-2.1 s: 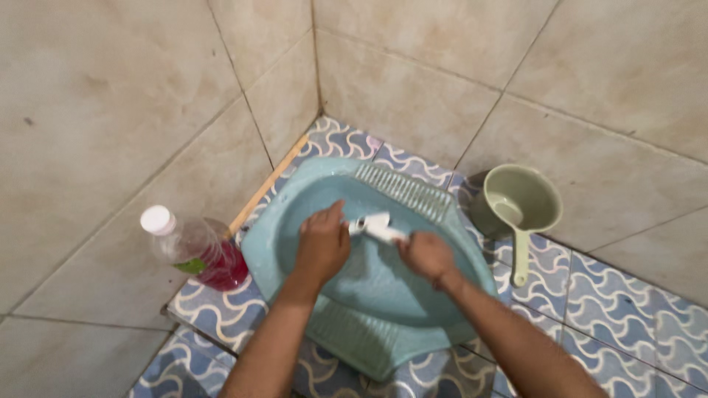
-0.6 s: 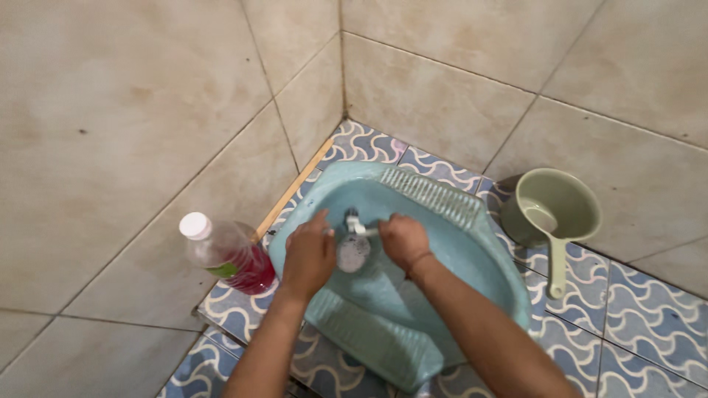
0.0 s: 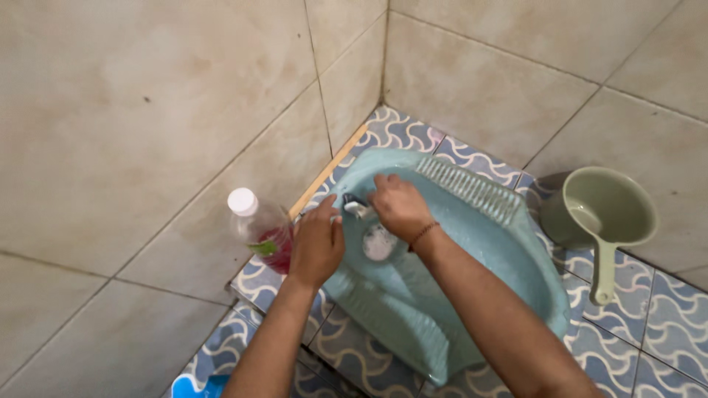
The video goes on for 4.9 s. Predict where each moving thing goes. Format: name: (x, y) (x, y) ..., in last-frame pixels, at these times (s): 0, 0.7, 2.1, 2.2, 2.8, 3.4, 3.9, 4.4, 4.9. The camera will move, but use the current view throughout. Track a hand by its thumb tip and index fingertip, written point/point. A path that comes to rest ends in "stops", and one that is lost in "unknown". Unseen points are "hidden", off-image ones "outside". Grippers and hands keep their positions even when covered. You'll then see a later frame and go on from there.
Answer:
white toilet brush: (361, 209) (352, 213) (408, 184) (412, 187) (398, 220) (404, 210) (396, 232) (364, 218) (396, 224)
left hand: (338, 221)/(334, 197) (336, 220)/(334, 197) (340, 217)/(336, 193) (340, 217)/(338, 193) (341, 217)/(337, 193) (342, 221)/(338, 197) (346, 222)/(341, 196) (352, 222)/(345, 195) (345, 221)/(338, 195)
right hand: (378, 209)/(378, 209) (370, 210)/(372, 208) (421, 191)/(435, 190) (424, 194)/(438, 193) (411, 224)/(422, 220) (414, 217)/(424, 216) (414, 229)/(416, 229) (384, 219)/(383, 218) (421, 222)/(418, 217)

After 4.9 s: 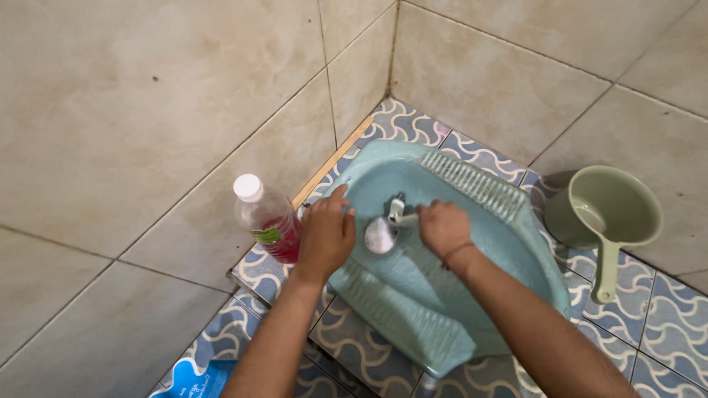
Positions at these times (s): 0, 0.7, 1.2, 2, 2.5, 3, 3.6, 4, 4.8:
white toilet brush: (400, 218) (384, 219) (394, 219) (376, 224) (374, 211) (375, 235) (390, 223) (396, 216) (381, 218)
left hand: (351, 212)/(345, 186) (355, 214)/(348, 186) (354, 211)/(346, 183) (366, 214)/(358, 186) (359, 210)/(351, 183) stops
right hand: (425, 217)/(423, 212) (398, 211)/(400, 215) (391, 198)/(399, 206) (376, 201)/(381, 210) (393, 203)/(394, 212) (383, 211)/(390, 208) (413, 194)/(404, 209) (422, 189)/(416, 197) (379, 199)/(383, 207)

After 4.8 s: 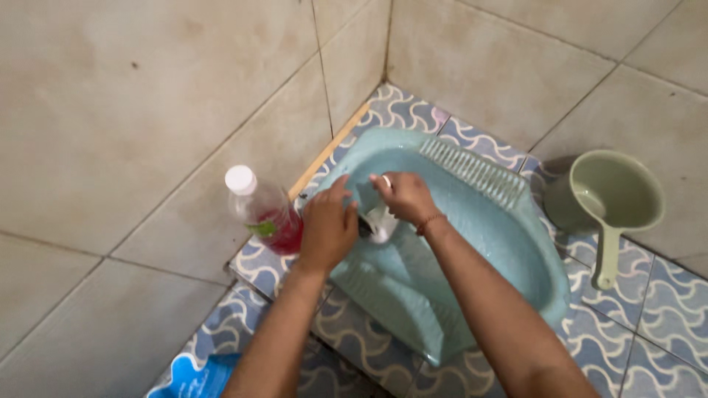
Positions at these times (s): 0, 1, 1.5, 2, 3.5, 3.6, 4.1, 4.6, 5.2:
white toilet brush: (378, 212) (376, 238) (376, 249) (380, 246) (375, 215) (374, 217) (380, 220) (385, 215) (399, 191)
right hand: (376, 193)/(380, 200) (364, 231)/(370, 231) (375, 261)/(380, 250) (377, 255)/(384, 244) (386, 184)/(385, 195) (382, 194)/(383, 199) (390, 189)/(391, 194) (403, 185)/(398, 192) (406, 180)/(414, 182)

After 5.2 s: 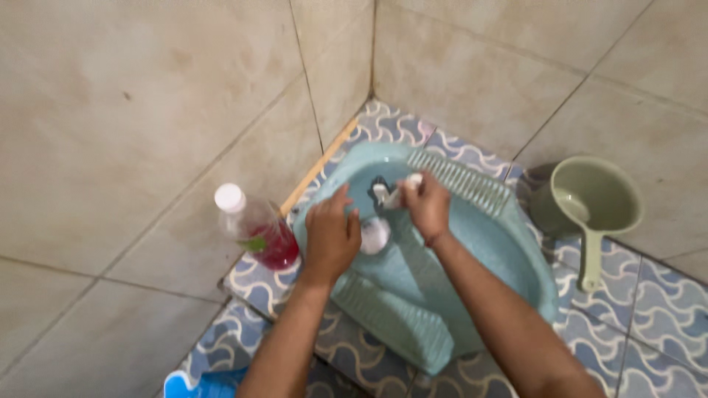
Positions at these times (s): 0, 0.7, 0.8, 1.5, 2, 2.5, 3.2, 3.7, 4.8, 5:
white toilet brush: (393, 197) (402, 217) (401, 211) (415, 209) (388, 232) (402, 226) (411, 233) (404, 231) (416, 256) (427, 246)
left hand: (355, 211)/(347, 184) (354, 208)/(345, 180) (355, 210)/(344, 183) (389, 223)/(388, 198) (421, 246)/(426, 242) (421, 247)/(428, 239) (408, 248)/(411, 214) (393, 235)/(398, 204) (384, 235)/(374, 205) (388, 234)/(372, 198)
right hand: (400, 186)/(408, 187) (414, 200)/(432, 205) (416, 195)/(432, 201) (433, 210)/(451, 225) (430, 246)/(432, 242) (426, 245)/(430, 244) (420, 250)/(419, 242) (422, 239)/(423, 236) (453, 285)/(441, 260) (456, 270)/(450, 245)

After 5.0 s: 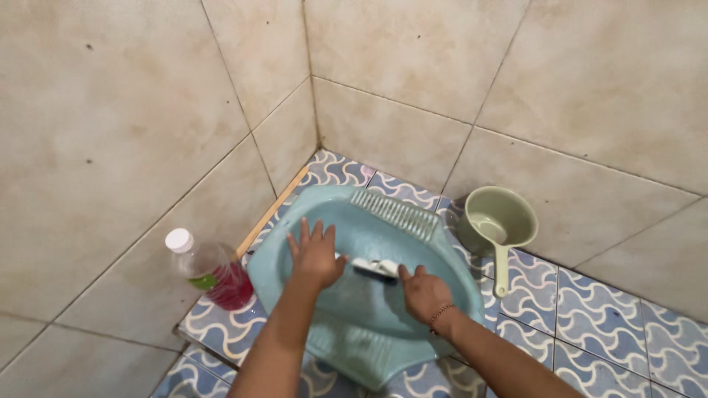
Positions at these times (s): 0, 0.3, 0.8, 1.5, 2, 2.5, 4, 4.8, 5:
white toilet brush: (384, 269) (372, 293) (377, 286) (393, 263) (417, 253) (408, 260) (381, 252) (356, 282) (365, 281)
left hand: (346, 258)/(330, 225) (350, 246)/(327, 215) (355, 264)/(332, 230) (354, 273)/(332, 237) (353, 270)/(334, 236) (357, 272)/(340, 237) (342, 273)/(323, 240) (331, 258)/(314, 236) (315, 245)/(307, 232)
right hand: (411, 289)/(405, 267) (401, 315)/(404, 307) (407, 310)/(408, 306) (416, 284)/(419, 278) (440, 274)/(448, 270) (424, 279)/(434, 279) (389, 278)/(399, 281) (362, 295)/(375, 302) (369, 292)/(382, 303)

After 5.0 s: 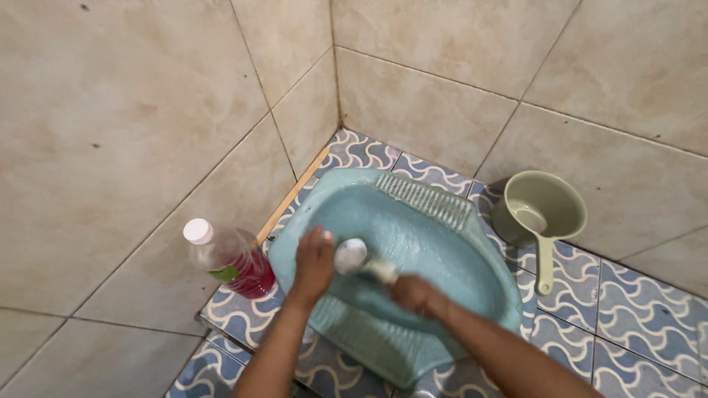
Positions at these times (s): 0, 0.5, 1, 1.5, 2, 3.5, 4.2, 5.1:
white toilet brush: (382, 272) (386, 287) (396, 234) (378, 216) (408, 226) (381, 280) (422, 271) (381, 280)
left hand: (330, 238)/(320, 225) (306, 223)/(312, 216) (314, 229)/(317, 234) (328, 235)/(328, 233) (331, 233)/(329, 227) (346, 241)/(342, 232) (355, 241)/(350, 233) (341, 244)/(337, 234)
right hand: (385, 284)/(399, 294) (403, 299)/(415, 317) (415, 253)/(424, 261) (409, 231)/(415, 236) (432, 248)/(440, 247) (399, 290)/(408, 289) (440, 297)/(454, 295) (394, 301)/(408, 296)

